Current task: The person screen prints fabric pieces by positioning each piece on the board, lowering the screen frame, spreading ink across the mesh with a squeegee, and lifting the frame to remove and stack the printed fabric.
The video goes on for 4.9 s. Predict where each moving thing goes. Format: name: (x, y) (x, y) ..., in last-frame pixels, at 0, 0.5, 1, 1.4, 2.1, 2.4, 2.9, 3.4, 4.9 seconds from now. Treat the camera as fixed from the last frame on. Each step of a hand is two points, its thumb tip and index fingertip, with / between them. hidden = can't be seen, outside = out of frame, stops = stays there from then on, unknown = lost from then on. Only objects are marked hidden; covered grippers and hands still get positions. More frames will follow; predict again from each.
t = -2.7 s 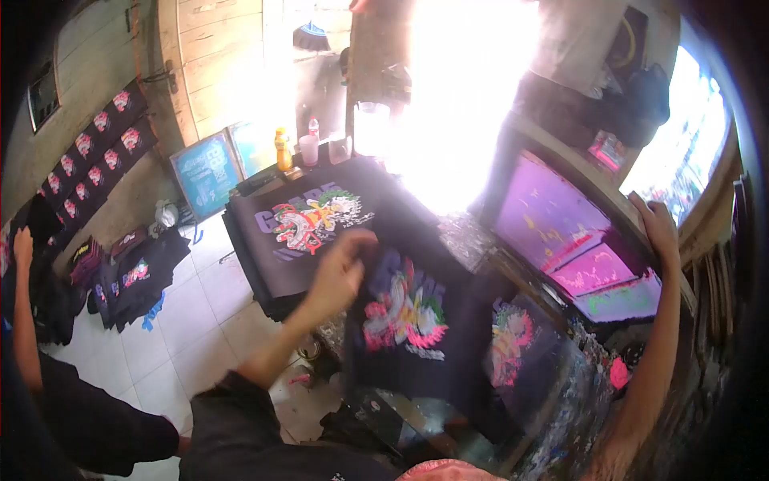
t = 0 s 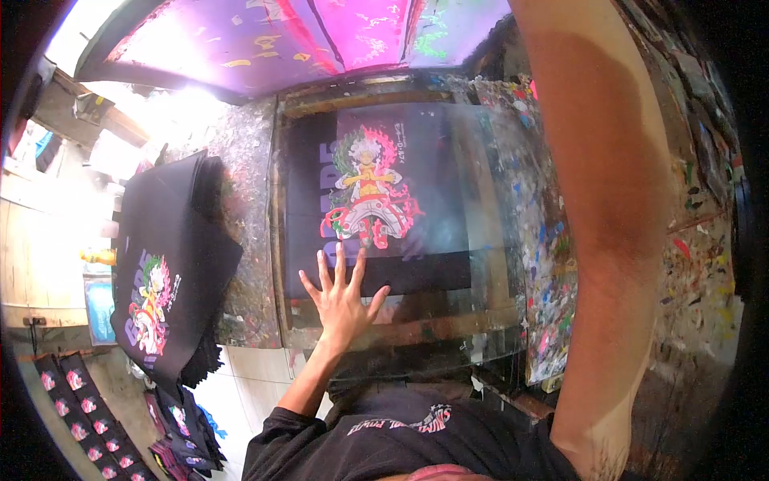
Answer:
wooden screen printing frame: hidden (330, 20) (357, 207) (340, 207) (347, 196) (344, 200) (341, 218) (296, 49) outside
small squeegee: hidden hidden (376, 258) (378, 237) (363, 96) (374, 194) (380, 282) hidden hidden
clear plastic alignment sheet: hidden (475, 151) (538, 163) stops
black printed fabric piece: hidden (374, 209) hidden hidden hidden hidden hidden (359, 208) (128, 312)

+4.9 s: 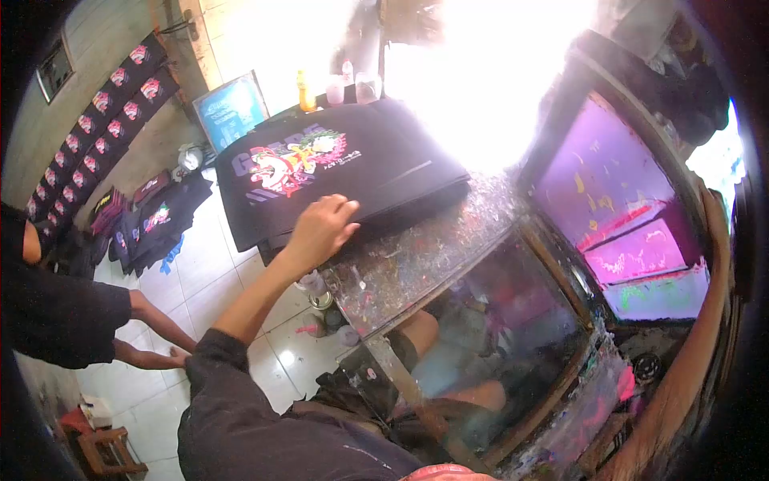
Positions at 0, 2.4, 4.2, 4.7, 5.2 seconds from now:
wooden screen printing frame: (625, 204) (632, 225) hidden hidden hidden
black printed fabric piece: (330, 162) (344, 177) stops
left hand: (355, 227)/(352, 206) (553, 467)/(577, 463) unknown
right hand: (703, 178)/(705, 192) (681, 168)/(687, 153) unknown

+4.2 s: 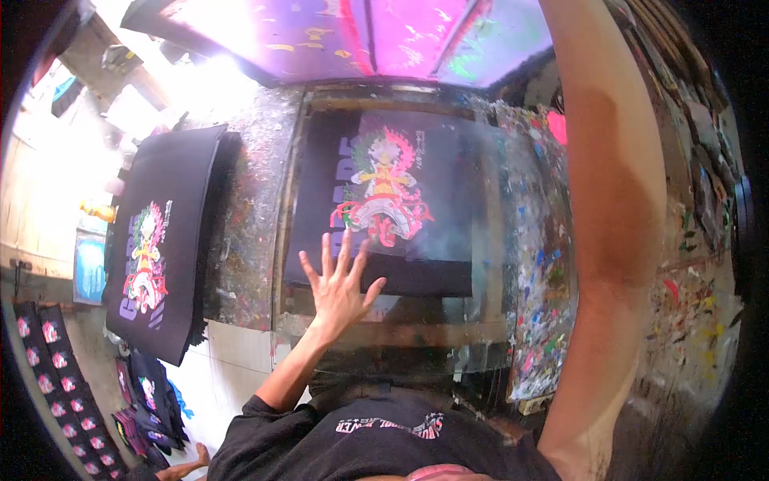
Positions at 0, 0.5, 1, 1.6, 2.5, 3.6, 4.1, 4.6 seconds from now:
wooden screen printing frame: hidden hidden hidden (366, 206) (345, 193) (356, 192) (368, 198) (346, 186)
small squeegee: hidden hidden hidden (390, 252) (387, 100) (391, 103) (385, 246) (383, 210)

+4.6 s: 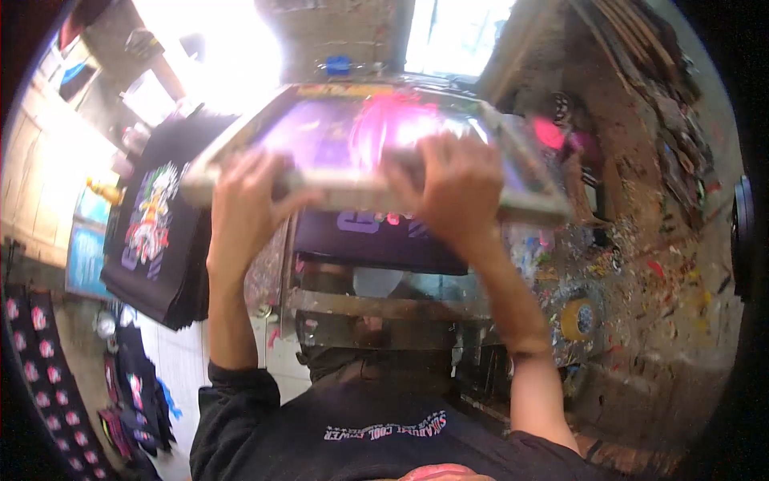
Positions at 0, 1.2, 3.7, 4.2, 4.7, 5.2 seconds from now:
wooden screen printing frame: (379, 142) (375, 9) (409, 11) (448, 100) (383, 174) (376, 175)
small squeegee: (406, 162) hidden hidden hidden (411, 221) (402, 120)
clear plastic alignment sheet: (535, 162) (535, 162) (424, 176) (541, 192) stops
black printed fabric piece: (379, 238) (163, 188) (156, 218) stops
black printed fabric piece: hidden (360, 172) (401, 178) (445, 214) stops
left hand: (309, 197)/(281, 173) (100, 252)/(77, 230) (420, 237)/(384, 194) (314, 139)/(301, 89) (334, 276)/(319, 255) (332, 275)/(319, 253)
right hand: (393, 163)/(430, 152) outside outside (390, 72)/(430, 62) (409, 216)/(409, 210) (388, 127)/(404, 118)

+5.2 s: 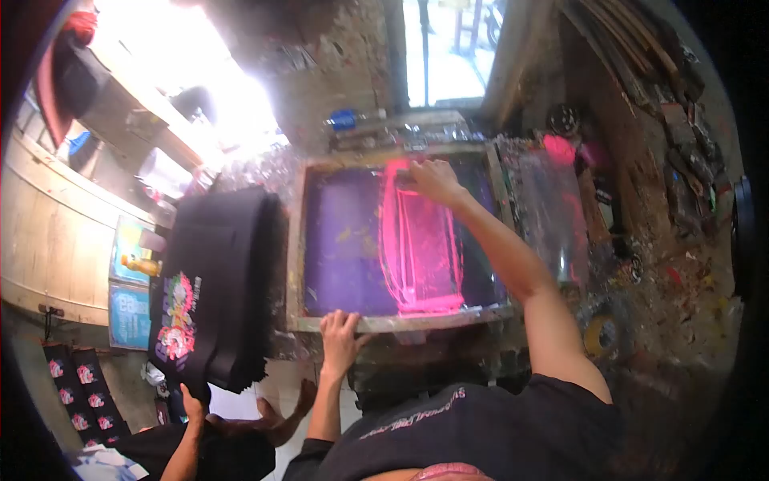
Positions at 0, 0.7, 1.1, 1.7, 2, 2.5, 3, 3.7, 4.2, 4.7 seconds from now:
wooden screen printing frame: (399, 238) (412, 239) (412, 121) (369, 106) (364, 102) (376, 121) (390, 102) (384, 88) stops
small squeegee: (415, 178) (429, 263) hidden hidden hidden hidden hidden hidden hidden hidden
clear plastic alignment sheet: (555, 216) (555, 216) (555, 216) (555, 216) (555, 216) (531, 206) (459, 221) (457, 226) stops
black printed fabric piece: (459, 305) (459, 305) (414, 238) (332, 301) (203, 289) stops
black printed fabric piece: hidden hidden hidden (405, 259) (405, 259) (405, 259) (413, 249) (413, 239) stops
left hand: (372, 334)/(358, 318) (345, 296)/(323, 278) (389, 316)/(392, 299) (274, 340)/(245, 316) (168, 366)/(140, 356) (556, 305)/(570, 274) (413, 313)/(403, 288) (413, 310)/(399, 283) unknown
right hand: (403, 189)/(416, 175) (408, 276)/(441, 250) (375, 44)/(423, 43) (372, 6)/(426, 14) (375, 3)/(431, 12) (379, 37)/(420, 31) (360, 13)/(414, 16) outside unknown

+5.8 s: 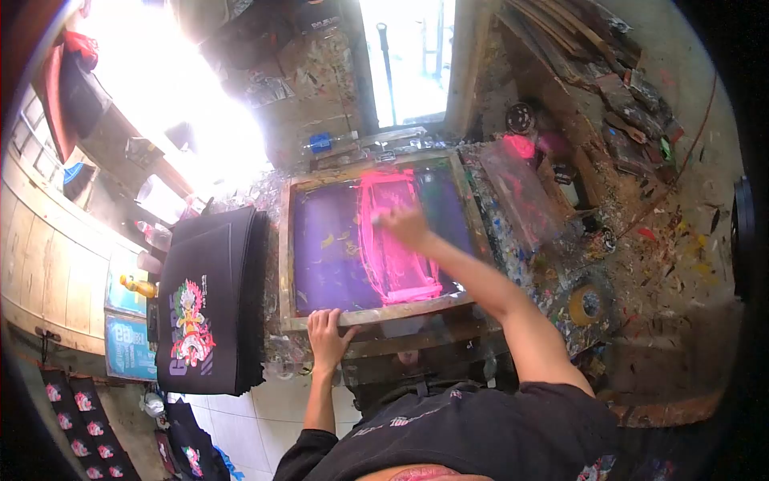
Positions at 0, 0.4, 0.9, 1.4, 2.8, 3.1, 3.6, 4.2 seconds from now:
wooden screen printing frame: (379, 238) (374, 238) (377, 238) (386, 235) (334, 118) (336, 113) (336, 113) (345, 114)
small squeegee: (388, 221) (381, 197) (396, 235) (405, 282) hidden hidden hidden hidden
black printed fabric piece: hidden hidden hidden hidden (250, 272) (186, 316) (193, 312) (193, 312)
left hand: (356, 328)/(338, 311) (357, 329)/(338, 308) (357, 327)/(339, 307) (342, 317)/(324, 299) (191, 313)/(175, 277) (165, 385)/(146, 374) (239, 301)/(226, 300) (233, 292)/(221, 293)
right hand: (381, 225)/(384, 216) (377, 198)/(377, 185) (386, 240)/(401, 229) (391, 290)/(413, 270) (339, 38)/(385, 40) (340, 39)/(382, 37) (339, 39)/(385, 40) (334, 42)/(375, 44)

